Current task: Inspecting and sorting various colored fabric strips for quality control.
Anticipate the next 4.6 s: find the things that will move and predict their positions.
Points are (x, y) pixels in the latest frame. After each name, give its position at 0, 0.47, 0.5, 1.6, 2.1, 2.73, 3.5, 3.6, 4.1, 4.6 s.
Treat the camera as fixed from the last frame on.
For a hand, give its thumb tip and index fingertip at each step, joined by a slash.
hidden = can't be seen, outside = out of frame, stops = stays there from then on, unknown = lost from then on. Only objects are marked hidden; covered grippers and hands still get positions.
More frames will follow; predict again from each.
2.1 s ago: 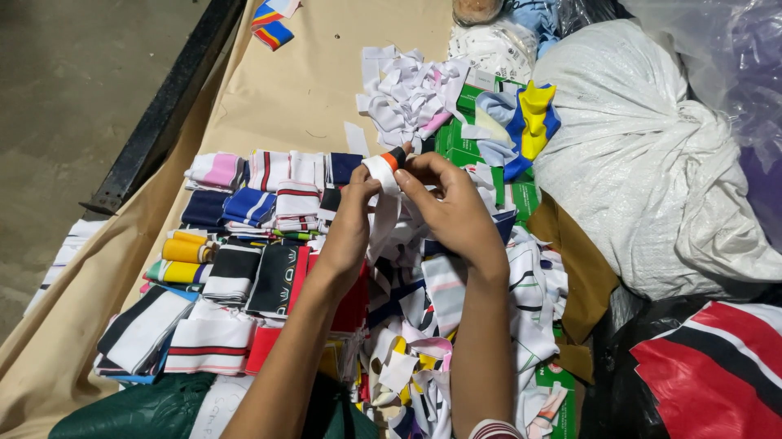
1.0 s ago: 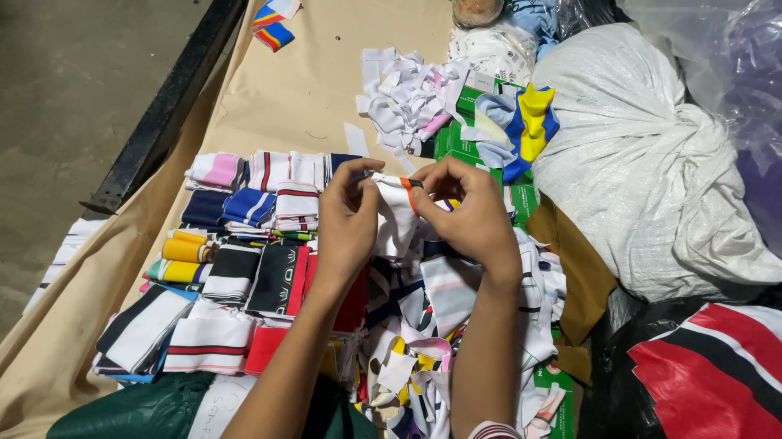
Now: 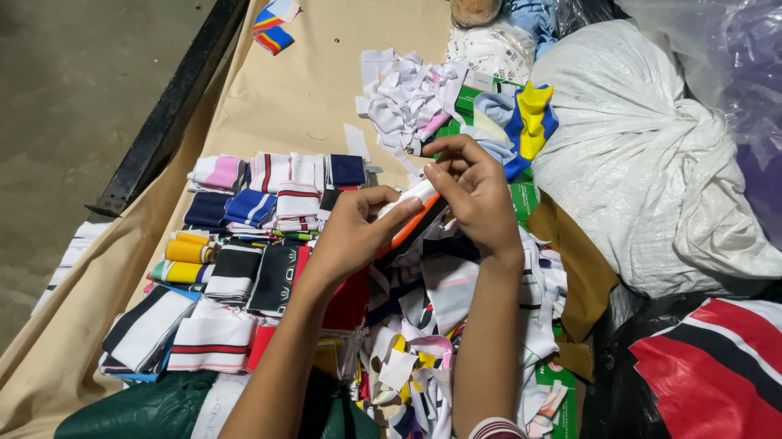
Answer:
white fabric strip with orange and black edge: (409, 219) (394, 201) (394, 201) (426, 167) (437, 192) (429, 196) (380, 198) (369, 194) (398, 202) (385, 200)
left hand: (415, 204)/(412, 218) (391, 178)/(398, 172) (389, 177)/(396, 169) (425, 214)/(425, 200) (418, 239)/(422, 251) (412, 238)/(408, 242) (370, 183)/(374, 193) (366, 181)/(375, 188) (390, 208)/(400, 156) (376, 174)/(392, 193)
right hand: (428, 163)/(424, 145) (426, 157)/(423, 177) (423, 160)/(417, 183) (448, 151)/(441, 141) (477, 131)/(469, 121) (457, 140)/(479, 115) (399, 218)/(390, 216) (396, 211)/(396, 210) (397, 175)/(398, 171) (401, 196)/(395, 181)

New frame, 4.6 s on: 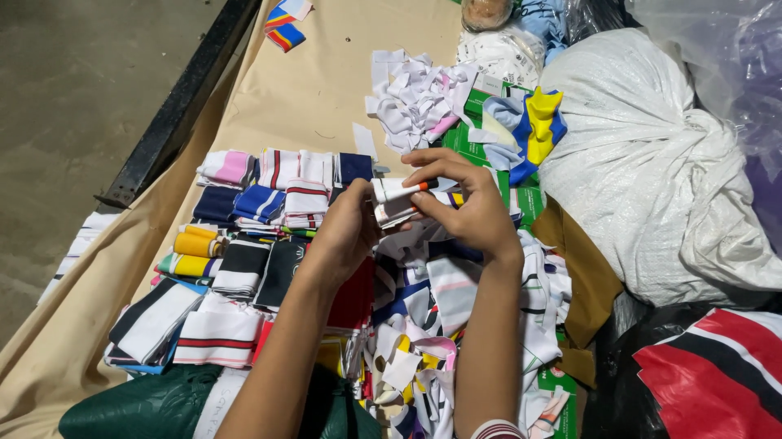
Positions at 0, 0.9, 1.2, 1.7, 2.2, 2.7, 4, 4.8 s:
white fabric strip with orange and black edge: (400, 200) (359, 170) (356, 187) (348, 201) (351, 209) stops
bunch of loose white fabric scraps: (413, 244) (413, 244) (413, 244) (413, 244) (413, 244) (402, 224) (438, 220) (431, 186)
left hand: (388, 175)/(403, 194) (341, 186)/(328, 155) (318, 187)/(324, 177) (341, 216)/(341, 219) (351, 227)/(344, 229) (374, 189)/(365, 190) (420, 207)/(425, 199) (418, 192)/(426, 207)
right hand: (412, 197)/(407, 182) (372, 170)/(373, 164) (365, 176)/(363, 171) (343, 202)/(358, 180) (379, 205)/(398, 210) (395, 262)/(398, 220) (421, 218)/(431, 227) (425, 171)/(423, 178)

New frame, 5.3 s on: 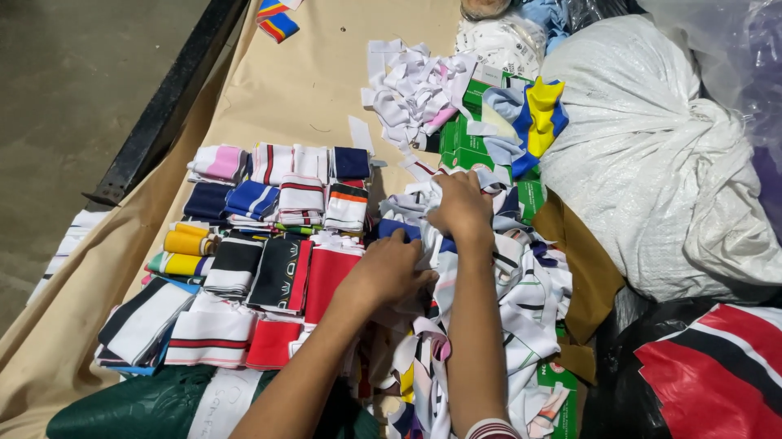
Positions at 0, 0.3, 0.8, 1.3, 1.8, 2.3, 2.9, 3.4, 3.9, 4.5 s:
bunch of loose white fabric scraps: (425, 217) (430, 225) (449, 190) (454, 172) (444, 197) (442, 213) (442, 205) (428, 201) (446, 204) (456, 197)
left hand: (431, 276)/(415, 258) (458, 297)/(434, 275) (432, 226)/(428, 194) (430, 218)/(449, 189) (415, 184)/(425, 162) (424, 212)/(418, 181) (402, 210)/(404, 175) (404, 221)/(417, 179) (457, 200)/(444, 191) (433, 220)/(432, 212)
right hand: (431, 215)/(435, 180) (457, 218)/(454, 211) (451, 174)/(453, 174) (463, 163)/(457, 155) (444, 225)/(455, 206) (476, 253)/(449, 199) (488, 219)/(492, 198) (445, 219)/(441, 193) (469, 208)/(470, 193) (486, 165)/(472, 172)

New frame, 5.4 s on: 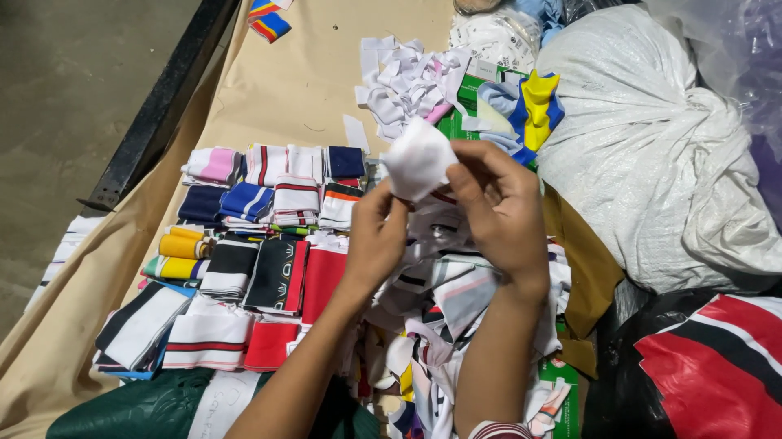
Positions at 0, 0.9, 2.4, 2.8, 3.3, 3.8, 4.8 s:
white fabric strip with black-bordered red stripe: hidden hidden (339, 176) (382, 194) (375, 178) (348, 174) (422, 197)
bunch of loose white fabric scraps: (428, 201) (419, 211) (437, 250) (417, 249) stops
left hand: (401, 192)/(420, 196) (396, 246)/(393, 227) (360, 161)/(369, 200) (395, 179)/(396, 200) (363, 171)/(324, 142) (371, 168)/(343, 140) (419, 223)/(406, 225)
right hand: (452, 163)/(440, 148) (457, 225)/(437, 206) (454, 224)/(454, 216) (410, 215)/(395, 197) (422, 211)/(420, 193) (404, 194)/(396, 180) (479, 206)/(441, 149)

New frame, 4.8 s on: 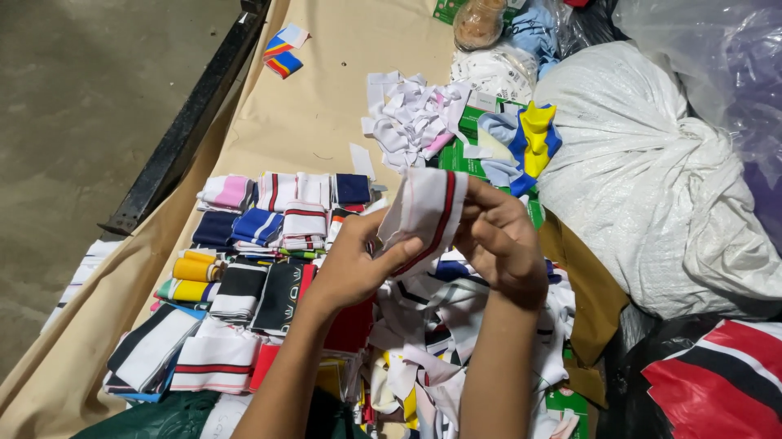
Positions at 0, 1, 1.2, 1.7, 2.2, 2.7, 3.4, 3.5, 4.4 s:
white fabric strip with black-bordered red stripe: (424, 219) (450, 204) (445, 212) (444, 217) (378, 208) (365, 209) (360, 198) (366, 203) (383, 201)
left hand: (422, 244)/(410, 245) (415, 252)/(412, 210) (394, 226)/(376, 150) (415, 246)/(429, 267) (379, 189)/(397, 170) (361, 182)/(364, 158) (309, 170)/(311, 140) (295, 171)/(297, 142) (389, 198)/(404, 158)
right hand: (478, 227)/(442, 175) (518, 226)/(464, 149) (518, 238)/(456, 161) (506, 155)/(455, 132) (444, 164)/(429, 190) (387, 222)/(398, 242) (428, 214)/(430, 221) (445, 202)/(442, 214) (386, 196)/(385, 216)

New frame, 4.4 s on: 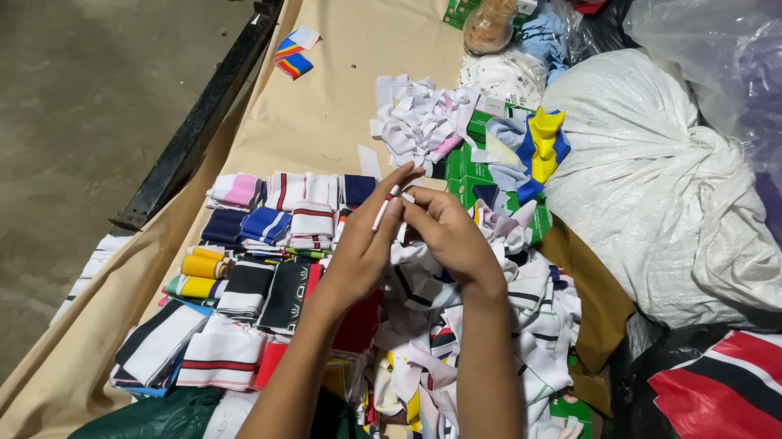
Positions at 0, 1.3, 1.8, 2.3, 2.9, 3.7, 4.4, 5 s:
white fabric strip with black-bordered red stripe: (391, 205) (427, 212) (417, 225) (408, 224) (379, 209) (374, 187) (304, 198) (314, 210)
left hand: (397, 202)/(413, 163) (426, 240)/(422, 249) (432, 255)/(407, 264) (408, 217)/(419, 235) (375, 194)/(381, 193) (369, 183)/(389, 159) (306, 200)/(301, 183) (307, 210)/(311, 198)
right hand: (394, 200)/(393, 220) (439, 182)/(433, 181) (429, 206)/(421, 208) (428, 187)/(421, 187) (375, 233)/(372, 226) (385, 192)/(374, 176) (345, 205)/(339, 198) (359, 199)/(354, 198)

